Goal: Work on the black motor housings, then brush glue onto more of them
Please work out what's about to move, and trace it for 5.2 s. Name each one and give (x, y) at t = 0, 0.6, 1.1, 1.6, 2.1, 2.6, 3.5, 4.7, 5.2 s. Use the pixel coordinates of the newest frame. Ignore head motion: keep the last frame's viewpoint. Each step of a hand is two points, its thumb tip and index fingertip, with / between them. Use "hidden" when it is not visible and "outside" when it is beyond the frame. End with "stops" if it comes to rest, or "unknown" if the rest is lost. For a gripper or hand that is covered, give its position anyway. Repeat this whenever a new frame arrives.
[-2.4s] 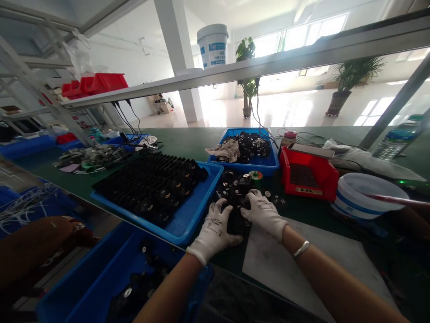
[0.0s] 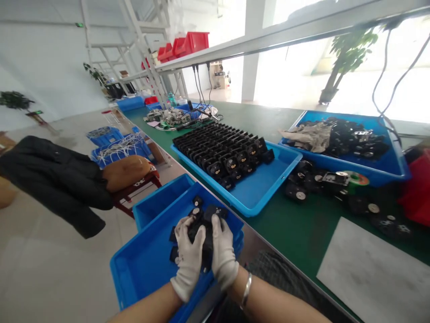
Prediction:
bunch of black motor housings: (204, 235) (191, 226) hidden hidden hidden hidden hidden hidden hidden
bunch of black motor housings: (321, 187) (321, 187) (327, 183) (315, 179) (312, 183) (312, 190) (315, 190) (176, 264) hidden
left hand: (198, 226)/(193, 222) (192, 229)/(185, 224) (293, 238)/(294, 213) (317, 195)/(302, 176) (322, 207)/(296, 174) (321, 202)/(302, 184) (317, 177)/(304, 172) unknown
right hand: (214, 213)/(207, 214) (193, 230)/(197, 225) (353, 205)/(374, 180) (326, 187)/(337, 171) (322, 184)/(339, 171) (322, 186)/(330, 177) (320, 172)/(316, 172) (175, 246)/(181, 230) unknown

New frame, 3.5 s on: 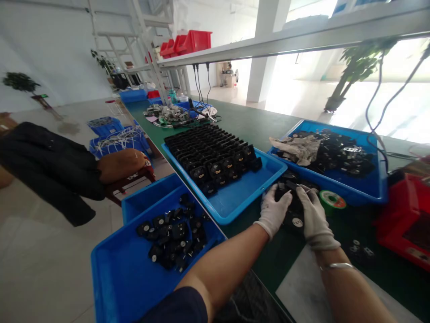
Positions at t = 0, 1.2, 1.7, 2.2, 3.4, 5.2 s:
bunch of black motor housings: (293, 203) (154, 260) hidden hidden hidden hidden
right hand: (297, 187)/(297, 186) (153, 243)/(162, 228) unknown

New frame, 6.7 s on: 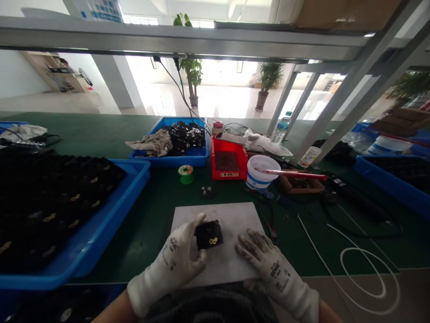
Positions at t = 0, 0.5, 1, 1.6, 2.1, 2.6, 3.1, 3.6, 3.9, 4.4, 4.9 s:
black motor housing: (209, 235) (238, 222) (247, 211) (232, 237) (237, 204) (231, 199) (233, 204) (236, 207) (235, 208) (237, 211) (241, 216)
red-handled glue brush: (294, 174) (294, 174) (294, 174) (294, 174) (301, 169) (307, 165) (321, 208) (292, 235) (274, 242) (291, 252) (313, 256)
left hand: (197, 248)/(204, 215) (221, 232)/(224, 196) (250, 229)/(236, 198) (221, 252)/(237, 226) (237, 220)/(235, 186) (231, 212)/(229, 187) (235, 217)/(233, 192) (237, 221)/(236, 195) (238, 221)/(235, 195) (237, 226)/(239, 199) (239, 231)/(244, 204)
right hand: (244, 286)/(235, 248) (241, 237)/(250, 207) (249, 228)/(263, 212) (294, 198)/(304, 192) unknown

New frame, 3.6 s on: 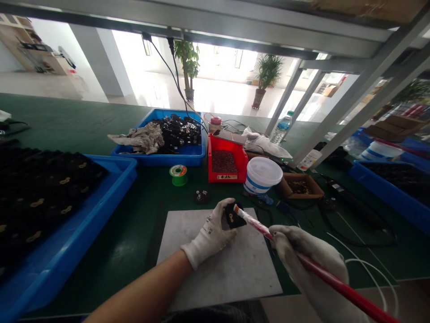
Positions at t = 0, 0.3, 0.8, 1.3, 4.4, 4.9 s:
black motor housing: (234, 215) (233, 216) (236, 220) (240, 227) (243, 205) (243, 205)
black motor housing: hidden hidden hidden hidden (52, 221) (191, 239)
red-handled glue brush: (306, 261) (284, 271) (307, 286) (347, 302) (355, 185) (303, 159)
left hand: (234, 231)/(234, 201) (235, 230)/(234, 202) (235, 236)/(238, 206) (237, 243)/(243, 212) (32, 223)/(65, 200) (193, 240)/(204, 219)
right hand: (277, 237)/(274, 239) (266, 246)/(262, 245) (274, 262)/(270, 270) (305, 285)/(285, 283) (320, 172)/(321, 176) (279, 153)/(276, 155)

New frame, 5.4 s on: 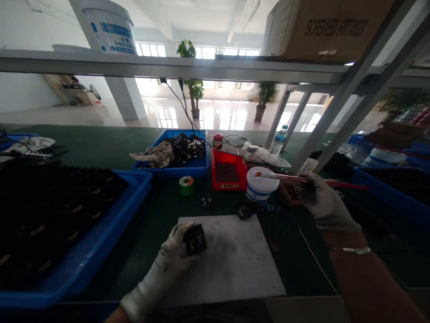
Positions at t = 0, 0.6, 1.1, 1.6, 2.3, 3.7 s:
black motor housing: (194, 240) (204, 233) (207, 239) (209, 238) (208, 240) (225, 220)
red-handled glue brush: (310, 180) (271, 261) (272, 279) (283, 253) (277, 262) (321, 229)
left hand: (196, 249)/(194, 223) (211, 246)/(196, 212) (211, 262)/(201, 215) (212, 258)/(203, 215) (212, 263)/(206, 217) (226, 231)/(224, 208)
right hand: (304, 167)/(297, 173) (252, 244)/(250, 252) (249, 259)/(247, 274) (258, 237)/(256, 254) (246, 251)/(250, 263) (344, 246)/(324, 239)

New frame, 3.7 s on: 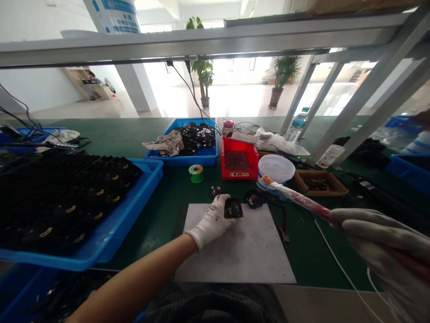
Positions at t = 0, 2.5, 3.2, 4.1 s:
black motor housing: (233, 208) (236, 200) stops
black motor housing: hidden (216, 231) (219, 222) (224, 245)
red-handled glue brush: (343, 222) (324, 165) (286, 254) (297, 242)
left hand: (235, 219)/(233, 196) (210, 240)/(213, 210) (217, 236)/(213, 202) (212, 260)/(229, 219)
right hand: (372, 242)/(346, 233) (323, 151)/(316, 155) (267, 240)/(262, 245) (246, 246)/(247, 258)

